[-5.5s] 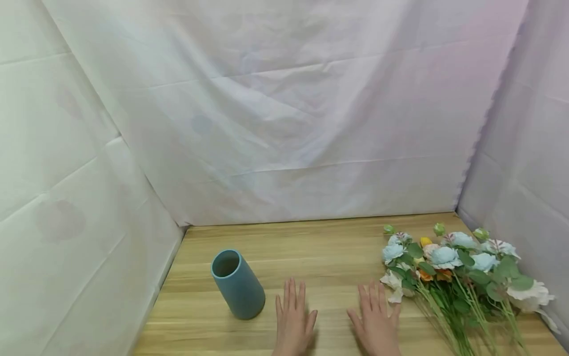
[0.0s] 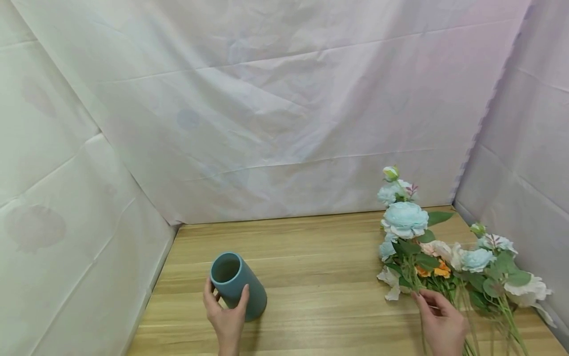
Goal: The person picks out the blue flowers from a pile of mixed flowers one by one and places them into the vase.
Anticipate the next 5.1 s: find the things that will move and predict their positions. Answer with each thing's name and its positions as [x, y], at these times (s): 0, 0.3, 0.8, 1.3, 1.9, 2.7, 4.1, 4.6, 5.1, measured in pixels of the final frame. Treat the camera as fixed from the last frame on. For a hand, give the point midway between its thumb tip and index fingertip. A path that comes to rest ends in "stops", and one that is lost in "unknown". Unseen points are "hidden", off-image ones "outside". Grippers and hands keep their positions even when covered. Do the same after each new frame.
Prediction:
teal ceramic vase: [239, 287] [242, 287] [247, 289] [250, 289] [254, 290] [260, 292] [269, 292] stops
light blue flower stem: [405, 221] [401, 221] [396, 221] [380, 225] [374, 225] [369, 226] [360, 229] [358, 229] [355, 230]
left hand: [228, 283] [231, 284] [236, 285] [239, 287] [244, 287] [250, 289] [260, 290] [263, 291] [266, 291]
right hand: [419, 294] [416, 293] [412, 294] [396, 294] [391, 294] [386, 295] [377, 297] [375, 297] [372, 297]

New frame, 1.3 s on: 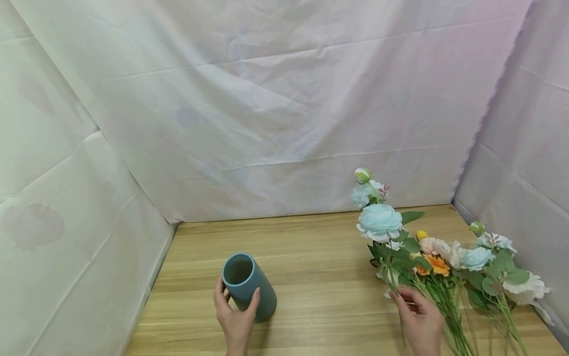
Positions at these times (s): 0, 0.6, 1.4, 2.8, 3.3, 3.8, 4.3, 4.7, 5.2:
teal ceramic vase: [250, 288] [254, 289] [260, 291] [269, 291] stops
light blue flower stem: [380, 223] [374, 224] [368, 225] [359, 228] [357, 227] [355, 228] [347, 230] [344, 225] [344, 210]
left hand: [239, 285] [244, 286] [250, 287] [260, 289] [263, 289] [265, 289] unknown
right hand: [395, 293] [390, 293] [385, 293] [377, 296] [374, 296] [371, 296] [365, 296] [359, 292] [350, 281]

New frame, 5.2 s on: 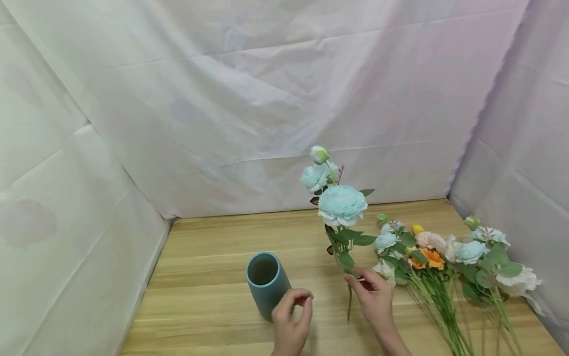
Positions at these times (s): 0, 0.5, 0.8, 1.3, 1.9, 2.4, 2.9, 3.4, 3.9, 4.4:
light blue flower stem: [342, 206] [344, 204] [340, 206] [335, 206] [334, 202] [316, 199] [304, 190] [286, 175] [249, 138] [211, 104]
left hand: [309, 299] [337, 294] [335, 291] [334, 295] [333, 300] [323, 298] [311, 290] [299, 283] [283, 265] [268, 242]
right hand: [348, 276] [336, 275] [333, 276] [330, 276] [329, 280] [332, 281] [347, 281] [372, 280] [375, 281] [377, 282]

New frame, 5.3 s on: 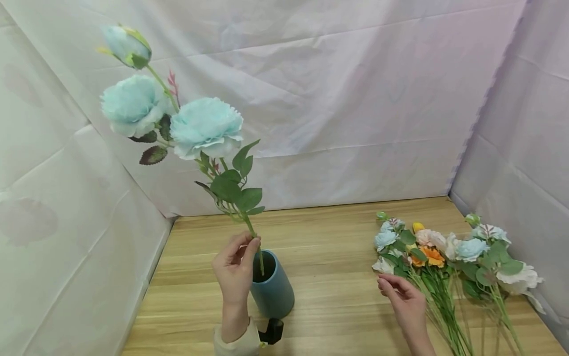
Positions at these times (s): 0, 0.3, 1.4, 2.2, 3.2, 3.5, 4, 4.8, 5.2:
light blue flower stem: [206, 128] [207, 137] [217, 148] [218, 164] [222, 169] [228, 175] [237, 183] [247, 197] [230, 194]
left hand: [256, 239] [255, 242] [252, 252] [252, 258] [256, 263] [258, 265] [260, 271] stops
right hand: [383, 279] [388, 281] [440, 290] [434, 306] stops

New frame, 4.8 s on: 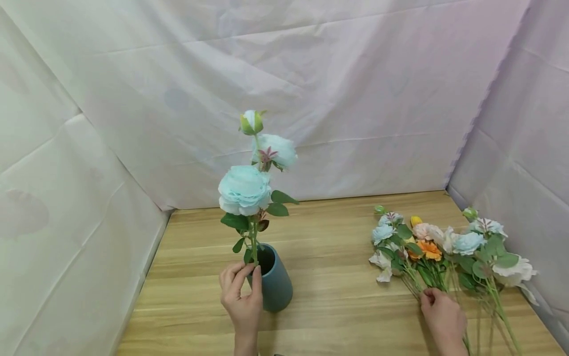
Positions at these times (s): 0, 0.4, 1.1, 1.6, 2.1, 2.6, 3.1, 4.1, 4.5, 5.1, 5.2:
light blue flower stem: [244, 190] [227, 187] [218, 205] [219, 214] [219, 219] [226, 222] [238, 217] stops
light blue flower stem: [383, 233] [383, 233] [383, 233] [383, 233] [383, 233] [383, 233] [383, 233] [385, 229] [384, 221] [381, 206] [379, 204]
left hand: [258, 269] [254, 267] [256, 271] [256, 272] [256, 274] [256, 275] [252, 276] [279, 287] [294, 285] [305, 287] [307, 287]
right hand: [427, 300] [427, 300] [427, 300] [427, 300] [427, 300] [428, 300] [428, 300] [433, 297] [429, 292] [417, 278] [413, 277]

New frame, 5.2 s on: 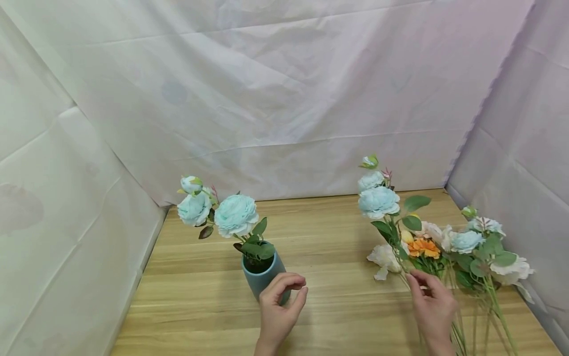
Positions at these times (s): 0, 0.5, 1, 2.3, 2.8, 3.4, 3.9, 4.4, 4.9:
light blue flower stem: [379, 203] [377, 198] [374, 196] [357, 196] [365, 200] [345, 212] [331, 215] [329, 216] [322, 227]
left hand: [305, 286] [309, 286] [311, 287] [321, 287] [324, 289] stops
right hand: [412, 276] [400, 273] [391, 270] [367, 269] [358, 270] [345, 274] [334, 276] [329, 277] [324, 280]

